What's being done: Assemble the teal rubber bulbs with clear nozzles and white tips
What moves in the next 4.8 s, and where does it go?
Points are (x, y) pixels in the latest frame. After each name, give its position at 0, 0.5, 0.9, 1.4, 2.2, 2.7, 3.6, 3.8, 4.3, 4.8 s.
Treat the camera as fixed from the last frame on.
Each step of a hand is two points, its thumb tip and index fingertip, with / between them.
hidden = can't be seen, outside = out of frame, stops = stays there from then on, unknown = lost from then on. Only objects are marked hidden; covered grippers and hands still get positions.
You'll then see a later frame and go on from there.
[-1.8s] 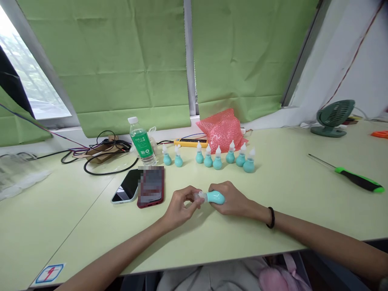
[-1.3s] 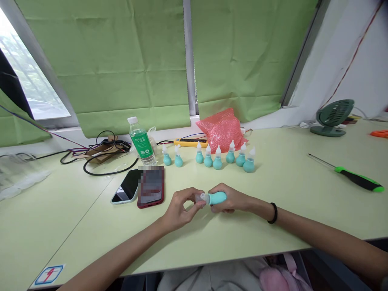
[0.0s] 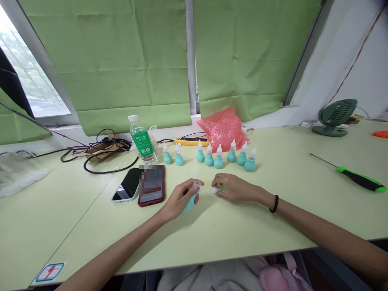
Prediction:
teal rubber bulb: (190, 202) (192, 202) (194, 207) (194, 187) (195, 164) stops
clear nozzle: (196, 188) (202, 196) (204, 201) (205, 200) (194, 155) stops
white tip: (216, 190) (210, 195) (210, 199) (210, 198) (193, 148) (195, 152) stops
teal rubber bulb: (168, 159) (168, 159) (168, 159) (168, 159) (168, 159) (185, 173) (221, 203) (226, 207) hidden hidden
teal rubber bulb: (179, 160) (179, 160) (179, 160) (179, 160) (179, 160) (177, 160) (215, 192) (219, 196) (216, 202) (222, 186)
clear nozzle: (178, 153) (178, 153) (178, 153) (178, 153) (178, 153) (187, 163) (205, 185) (207, 190) (205, 195) (213, 180)
white tip: (178, 148) (178, 148) (178, 148) (178, 148) (178, 148) (178, 146) (202, 181) (203, 186) (200, 190) hidden
left hand: (199, 186)/(204, 186) (206, 201)/(208, 196) (206, 206)/(208, 200) (205, 205)/(207, 195) (175, 148)/(173, 139) (181, 147)/(181, 152) (199, 171)/(205, 182) (200, 176)/(202, 187) (202, 174)/(195, 189) (197, 177)/(191, 185)
right hand: (219, 194)/(214, 190) (214, 199)/(207, 194) (215, 203)/(209, 203) (211, 203)/(206, 201) (193, 148)/(197, 153) (196, 150)/(196, 145) (212, 202)/(210, 197) (217, 206)/(214, 199) (214, 212)/(212, 206) (221, 190)/(212, 180)

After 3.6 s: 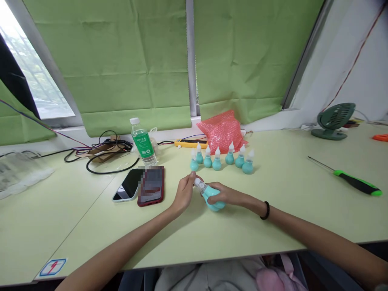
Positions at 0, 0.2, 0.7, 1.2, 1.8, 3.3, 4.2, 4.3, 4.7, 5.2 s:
teal rubber bulb: (210, 193) (214, 197) (212, 203) (218, 188) (217, 186) (214, 193) (214, 195) (214, 195) (217, 187) (217, 184)
clear nozzle: (202, 187) (204, 191) (202, 196) (210, 182) (209, 180) (207, 186) (207, 187) (207, 187) (209, 181) (211, 178)
white tip: (198, 182) (199, 187) (196, 190) hidden hidden hidden hidden hidden hidden hidden
left hand: (196, 173)/(202, 184) (198, 178)/(200, 188) (199, 176)/(192, 190) (195, 179)/(189, 186) (191, 179)/(187, 178) (200, 190)/(203, 191) (201, 190)/(200, 194) (200, 190)/(200, 194) (200, 187)/(199, 189) (206, 193)/(202, 195)
right hand: (209, 203)/(207, 198) (213, 207)/(211, 201) (211, 213)/(209, 208) (218, 192)/(210, 182) (212, 191)/(210, 184) (209, 196)/(207, 190) (210, 196)/(208, 192) (210, 197)/(208, 192) (213, 189)/(210, 183) (212, 185)/(211, 180)

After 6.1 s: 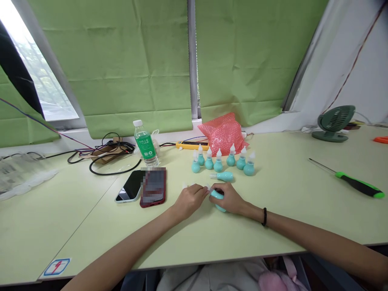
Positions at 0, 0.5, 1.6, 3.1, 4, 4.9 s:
teal rubber bulb: (218, 200) (218, 197) (218, 194) (217, 189) (213, 203) (214, 185)
clear nozzle: (210, 191) (209, 191) (210, 188) (208, 184) (202, 200) (194, 184)
left hand: (207, 193)/(207, 193) (205, 193)/(206, 196) (201, 194)/(207, 192) (196, 191)/(197, 191) (208, 190)/(197, 201) (196, 182)/(198, 173)
right hand: (212, 198)/(213, 198) (213, 198)/(213, 199) (214, 196)/(215, 196) (212, 191)/(217, 193) (207, 208)/(207, 206) (215, 180)/(213, 168)

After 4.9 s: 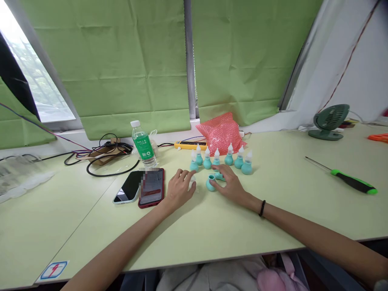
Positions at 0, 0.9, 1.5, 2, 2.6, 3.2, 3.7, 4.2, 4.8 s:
teal rubber bulb: (221, 175) (224, 170) (217, 190) (216, 189) (227, 172) (221, 174) stops
clear nozzle: hidden hidden (202, 190) (201, 188) (196, 182) (198, 188) (207, 190) stops
left hand: (194, 182)/(196, 173) (188, 186)/(192, 173) (206, 195)/(203, 188) (205, 192)/(196, 191) (199, 184)/(198, 179) (201, 188)/(200, 185) (205, 196)/(207, 186) (203, 191)/(208, 187) (203, 189)/(205, 190)
right hand: (213, 180)/(211, 168) (224, 174)/(219, 166) (211, 196)/(208, 186) (210, 193)/(207, 184) (220, 172)/(222, 168) (219, 177)/(221, 170) (209, 195)/(208, 191) (211, 192)/(212, 191) (211, 192)/(210, 190)

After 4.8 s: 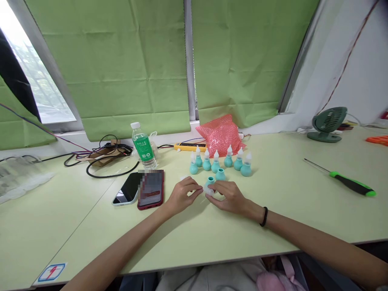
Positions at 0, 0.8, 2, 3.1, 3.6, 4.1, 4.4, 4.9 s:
clear nozzle: (209, 191) (207, 190) (207, 188) (208, 194) (210, 196) (212, 195) (216, 182) hidden
left hand: (202, 191)/(204, 191) (203, 193)/(207, 185) (200, 189)/(204, 187) (199, 191)/(199, 194) (201, 193)/(200, 197) (193, 187)/(193, 190) (190, 191)/(190, 194) (193, 190)/(195, 191)
right hand: (210, 194)/(209, 191) (209, 194)/(208, 191) (208, 193)/(207, 187) (207, 196)/(211, 198) (207, 197)/(216, 202) (210, 196)/(221, 200) (215, 185)/(217, 182) (217, 173)/(215, 167)

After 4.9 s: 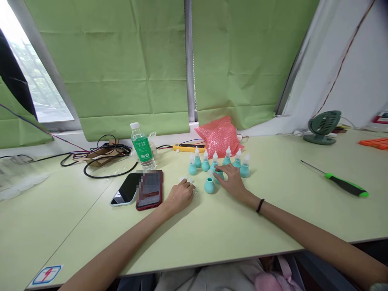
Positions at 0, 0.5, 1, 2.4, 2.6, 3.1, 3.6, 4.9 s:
teal rubber bulb: (244, 171) (244, 171) (243, 171) (214, 203) (215, 204) (214, 202) (215, 204) (217, 208)
white tip: (247, 158) (244, 158) (242, 158) (205, 200) (207, 203) (203, 196) (194, 183) (193, 182)
left hand: (192, 191)/(194, 192) (197, 193)/(197, 196) (193, 191)/(194, 193) (201, 195)/(198, 199) (203, 199)/(201, 205) (201, 187)/(198, 205) (196, 182)/(195, 183) (209, 198)/(208, 197)
right hand: (216, 174)/(214, 168) (227, 164)/(230, 155) (236, 162)/(239, 159) (209, 203)/(206, 204) (207, 204)/(212, 209) (206, 202)/(209, 205) (210, 205)/(211, 203) (209, 203)/(209, 206)

